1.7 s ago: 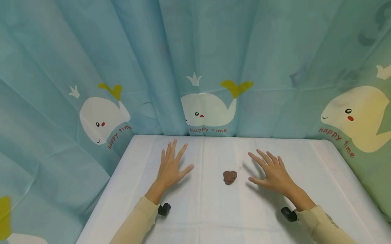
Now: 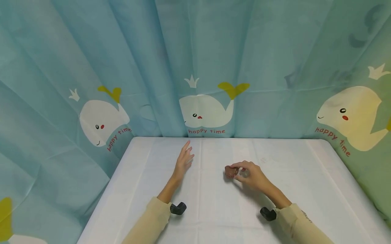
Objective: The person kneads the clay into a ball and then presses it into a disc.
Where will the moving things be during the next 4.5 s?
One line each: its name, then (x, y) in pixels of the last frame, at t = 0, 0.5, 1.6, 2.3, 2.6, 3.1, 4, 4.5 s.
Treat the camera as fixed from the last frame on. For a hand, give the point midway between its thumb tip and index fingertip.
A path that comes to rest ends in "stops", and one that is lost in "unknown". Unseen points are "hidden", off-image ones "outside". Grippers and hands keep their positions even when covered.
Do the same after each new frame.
brown lump of clay: (231, 172) (226, 168) (220, 170) (223, 174) (225, 175) (228, 172) (224, 168) (224, 168)
left hand: (189, 146) (205, 143) (215, 143) (218, 145) (218, 144) (223, 143) (216, 137) (220, 141)
right hand: (233, 173) (228, 169) (223, 152) (230, 147) (233, 147) (235, 146) (233, 143) (232, 140)

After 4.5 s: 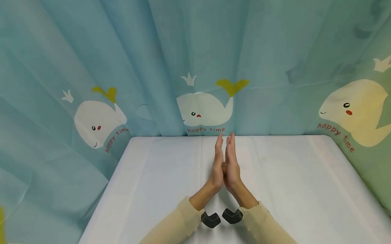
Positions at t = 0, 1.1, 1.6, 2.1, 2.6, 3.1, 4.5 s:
right hand: (232, 139) (235, 136) (229, 141) (236, 138) (234, 144) (233, 146) (244, 134)

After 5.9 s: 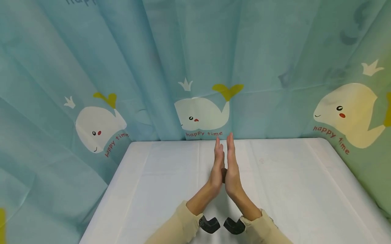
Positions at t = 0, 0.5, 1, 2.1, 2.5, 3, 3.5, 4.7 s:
right hand: (232, 142) (226, 150) (235, 138) (228, 144) (227, 148) (233, 146) (228, 149) (233, 140)

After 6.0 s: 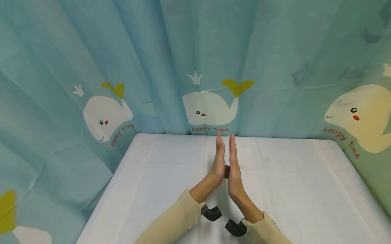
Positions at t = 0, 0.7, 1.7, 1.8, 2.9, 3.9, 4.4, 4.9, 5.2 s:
brown lump of clay: (227, 171) (230, 168) (230, 171) (231, 169) (232, 171) (224, 170) (223, 173) (223, 169) (232, 165)
left hand: (219, 135) (226, 136) (224, 138) (225, 139) (227, 137) (220, 134) stops
right hand: (233, 144) (243, 138) (242, 135) (245, 133) (245, 141) (234, 140) (233, 141) (236, 140) (246, 133)

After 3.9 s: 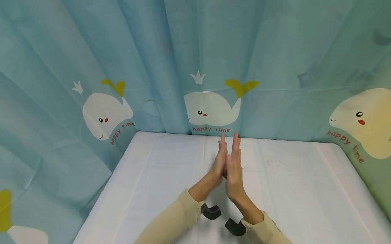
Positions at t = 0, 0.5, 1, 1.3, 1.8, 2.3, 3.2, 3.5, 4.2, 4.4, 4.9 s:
brown lump of clay: (225, 173) (224, 176) (225, 172) (233, 168) (235, 168) (231, 174) (228, 176) (231, 173) (236, 172) (227, 176) (235, 174)
left hand: (222, 135) (224, 138) (224, 136) (225, 137) (231, 138) (226, 143) (224, 138) (225, 142) (227, 140) (223, 138) (225, 140)
right hand: (236, 142) (235, 144) (239, 142) (249, 135) (250, 135) (242, 136) (238, 145) (240, 138) (248, 139) (237, 146) (242, 141)

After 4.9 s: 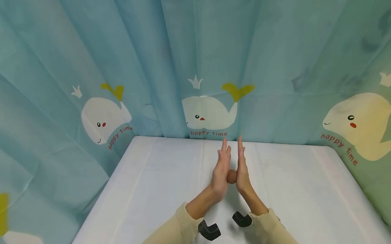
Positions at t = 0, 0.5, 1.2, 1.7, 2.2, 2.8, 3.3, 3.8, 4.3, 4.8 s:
brown lump of clay: (232, 176) (233, 175) (231, 175) (228, 176) (233, 175) (230, 178) (223, 178) (227, 179) (231, 177) (231, 179)
right hand: (239, 144) (241, 136) (241, 140) (236, 147) (248, 138) (240, 142) (233, 149) (236, 149) (242, 146) (241, 142)

